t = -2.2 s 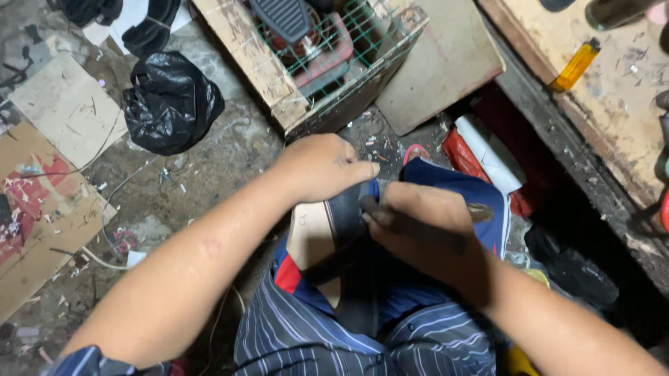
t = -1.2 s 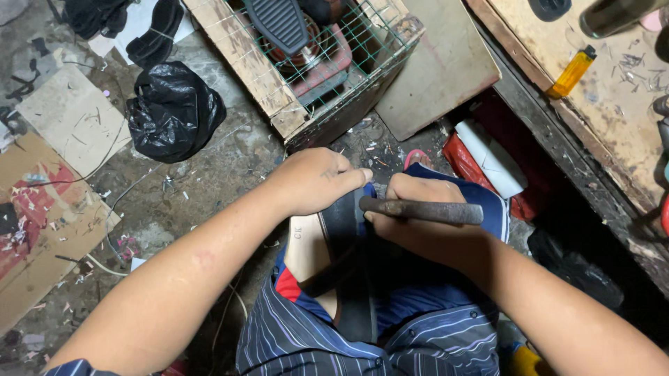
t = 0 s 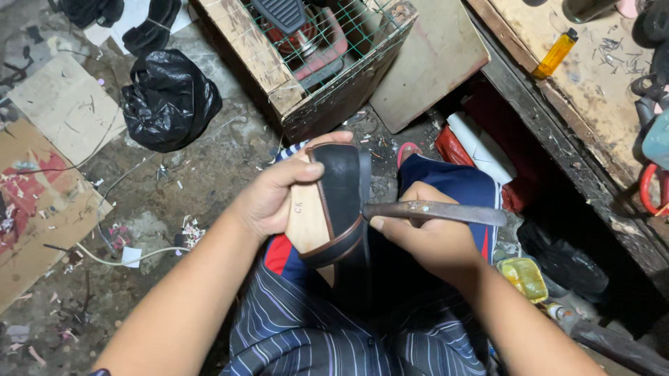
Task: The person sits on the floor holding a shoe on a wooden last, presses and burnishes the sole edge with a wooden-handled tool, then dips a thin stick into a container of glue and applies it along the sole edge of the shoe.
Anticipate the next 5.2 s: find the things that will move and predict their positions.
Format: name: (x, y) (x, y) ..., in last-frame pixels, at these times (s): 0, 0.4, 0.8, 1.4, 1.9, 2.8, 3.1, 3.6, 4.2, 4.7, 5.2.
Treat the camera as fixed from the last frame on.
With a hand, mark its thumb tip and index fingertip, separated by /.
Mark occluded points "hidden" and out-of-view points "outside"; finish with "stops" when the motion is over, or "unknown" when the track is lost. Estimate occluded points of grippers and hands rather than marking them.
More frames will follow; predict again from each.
black shoe with brown strap on a wooden last: (334, 221) (331, 224) (330, 202) (339, 224) (338, 216) (358, 149) (350, 164) (381, 193) (377, 200) (334, 124) (355, 174)
cobbler's hammer with wooden handle: (429, 212) (425, 201) (425, 200) (448, 213) (441, 188) (497, 186) (492, 238) (479, 268) (486, 275) (499, 161) (488, 212)
left hand: (314, 170)/(346, 141) (331, 175)/(347, 146) (347, 165)/(362, 142) (349, 170)/(365, 151) (358, 167)/(372, 152) (350, 184)/(373, 117) (354, 209)/(391, 104) (386, 235)/(410, 152) (378, 239)/(416, 157) (329, 152)/(371, 78) (351, 217)/(401, 135)
right hand: (380, 226)/(407, 225) (381, 229)/(404, 223) (373, 225)/(406, 213) (395, 219)/(426, 219) (388, 186)/(418, 181) (412, 175)/(458, 178) (419, 204)/(461, 209) (439, 232)/(483, 231) (441, 253)/(482, 251) (429, 166)/(468, 169) (412, 210)/(457, 199)

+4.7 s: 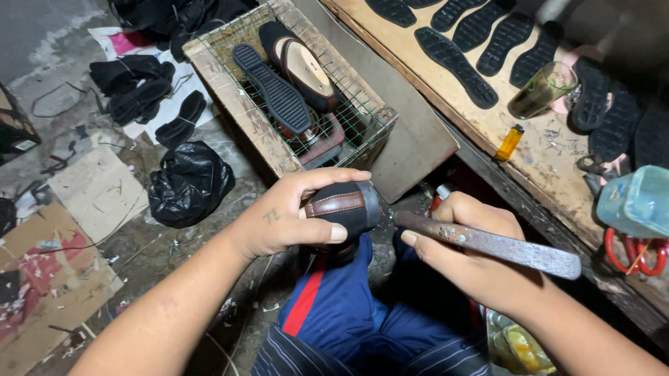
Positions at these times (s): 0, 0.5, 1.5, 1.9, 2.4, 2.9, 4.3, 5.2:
black shoe with brown strap on a wooden last: (341, 215) (359, 254) (388, 244) (395, 240) (403, 232) (406, 233) (355, 226) (338, 241)
cobbler's hammer with wooden handle: (470, 239) (466, 282) (514, 322) (465, 324) (470, 322) (477, 302) (426, 319) (440, 306)
left hand: (338, 238)/(367, 180) (358, 290)/(392, 224) (369, 233)/(402, 223) (387, 236)/(411, 237) (395, 237)/(413, 228) (399, 237)/(417, 231) (328, 269)/(359, 261) (311, 280)/(365, 251)
right hand: (417, 243)/(448, 245) (406, 281)/(441, 272) (457, 296)/(476, 301) (422, 299)/(444, 311) (426, 306)/(453, 315) (431, 295)/(453, 306) (376, 315)/(408, 317) (412, 309)/(420, 288)

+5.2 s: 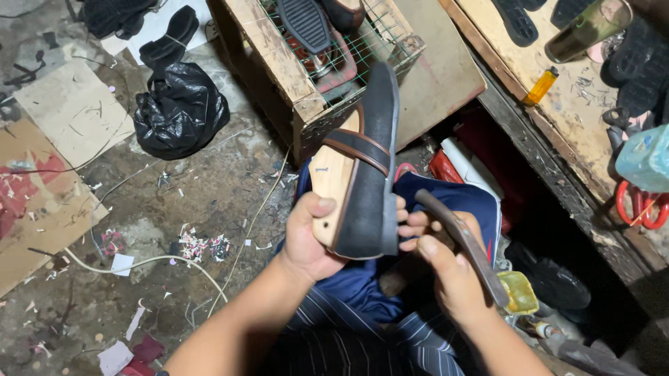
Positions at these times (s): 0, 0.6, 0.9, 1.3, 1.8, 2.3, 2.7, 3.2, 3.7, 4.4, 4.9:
black shoe with brown strap on a wooden last: (359, 165) (345, 168) (342, 164) (343, 174) (350, 177) (349, 180) (392, 179) (406, 242) (408, 237) (399, 242) (395, 240)
cobbler's hammer with wooden handle: (455, 240) (446, 220) (429, 228) (427, 204) (418, 177) (398, 180) (502, 247) (498, 282) (489, 258) (474, 253) (461, 206)
left hand: (328, 201)/(384, 180) (371, 135)/(338, 88) (368, 133)/(341, 97) (364, 139)/(343, 102) (378, 154)/(350, 91) (374, 154)/(349, 98) (388, 145)/(388, 126) (414, 180)/(414, 186) (415, 177)/(411, 176) (395, 150)/(410, 163) (395, 147)/(401, 160)
right hand: (426, 241)/(434, 223) (414, 228)/(418, 221) (386, 227)/(399, 223) (388, 209)/(401, 205) (382, 206)/(393, 203) (376, 215)/(393, 200) (457, 252)/(471, 252) (455, 285)/(466, 285) (446, 261)/(462, 264) (427, 252)/(444, 255) (420, 207)/(435, 216)

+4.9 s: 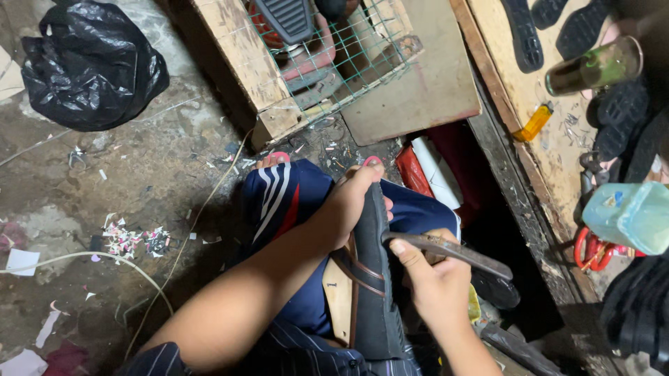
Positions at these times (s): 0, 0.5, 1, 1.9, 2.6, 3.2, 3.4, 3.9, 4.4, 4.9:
black shoe with brown strap on a wooden last: (366, 272) (364, 271) (366, 268) (417, 287) (381, 307) (332, 284) (325, 256) (330, 222) (334, 208) (326, 199)
cobbler's hammer with wooden handle: (441, 249) (441, 208) (444, 213) (501, 275) (571, 344) (423, 375) outside (422, 324) (427, 292) (440, 286)
left hand: (377, 169)/(379, 178) (365, 159)/(384, 182) (373, 168)/(384, 186) (492, 223)/(463, 246) (474, 295)/(467, 272) (314, 284)/(375, 306) (331, 243)/(359, 267) (333, 235)/(365, 248) (349, 245)/(355, 214) (345, 261)/(339, 211)
right hand: (398, 245)/(412, 253) (403, 203)/(406, 213) (404, 217)/(417, 224) (502, 290)/(487, 289) (497, 324)/(500, 325) outside/(383, 369) outside (371, 325)/(390, 332) (377, 289)/(398, 304) (406, 269)/(401, 269)

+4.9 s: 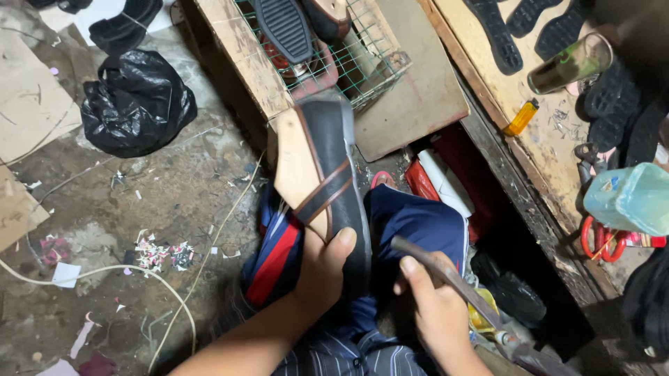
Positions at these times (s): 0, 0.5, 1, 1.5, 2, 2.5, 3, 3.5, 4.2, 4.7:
black shoe with brown strap on a wooden last: (326, 188) (370, 270) (345, 265) (365, 270) (363, 259) (361, 257) (374, 270) (405, 243) (389, 215) (392, 221)
cobbler's hammer with wooden handle: (441, 274) (421, 253) (402, 312) (434, 276) (432, 238) (409, 188) (397, 157) (483, 223) (473, 284) (410, 232)
left hand: (344, 241)/(339, 200) (333, 229)/(367, 229) (329, 202)/(340, 193) (350, 215)/(363, 207) (352, 205)/(359, 194) (350, 208)/(350, 193) (363, 212)/(372, 216) (367, 281)/(360, 235) (345, 223)/(361, 194) (349, 225)/(360, 198)
right hand: (407, 258)/(404, 260) (417, 272)/(392, 255) (388, 298)/(389, 288) (389, 274)/(400, 275) (386, 241)/(400, 243) (369, 205)/(382, 204) (358, 179)/(373, 169) (458, 204)/(462, 219) (444, 285)/(454, 269) (412, 277)/(426, 261)

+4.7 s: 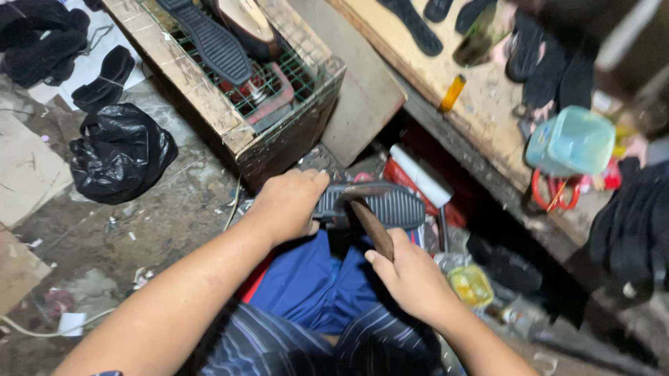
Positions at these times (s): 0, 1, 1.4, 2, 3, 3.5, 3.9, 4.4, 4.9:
black shoe with brown strap on a wooden last: (350, 207) (347, 208) (353, 208) (352, 216) (353, 210) (352, 211) (353, 211) (350, 209) (295, 253)
cobbler's hammer with wooden handle: (368, 214) (564, 317) (606, 264) (443, 247) (421, 246) (382, 216) (434, 201) (468, 244) (388, 231)
left hand: (311, 218)/(316, 191) (310, 231)/(313, 200) (333, 235)/(349, 178) (334, 233)/(342, 203) (309, 228)/(307, 186) (309, 232)/(305, 192) (311, 231)/(308, 192) (318, 232)/(314, 187) (313, 190)/(316, 186)
right hand: (375, 255)/(390, 239) (419, 277)/(415, 258) (539, 308)/(513, 276) (429, 275)/(427, 284) (422, 290)/(425, 272) (393, 275)/(401, 258) (415, 262)/(424, 240) (417, 283)/(419, 270) (373, 240)/(373, 246)

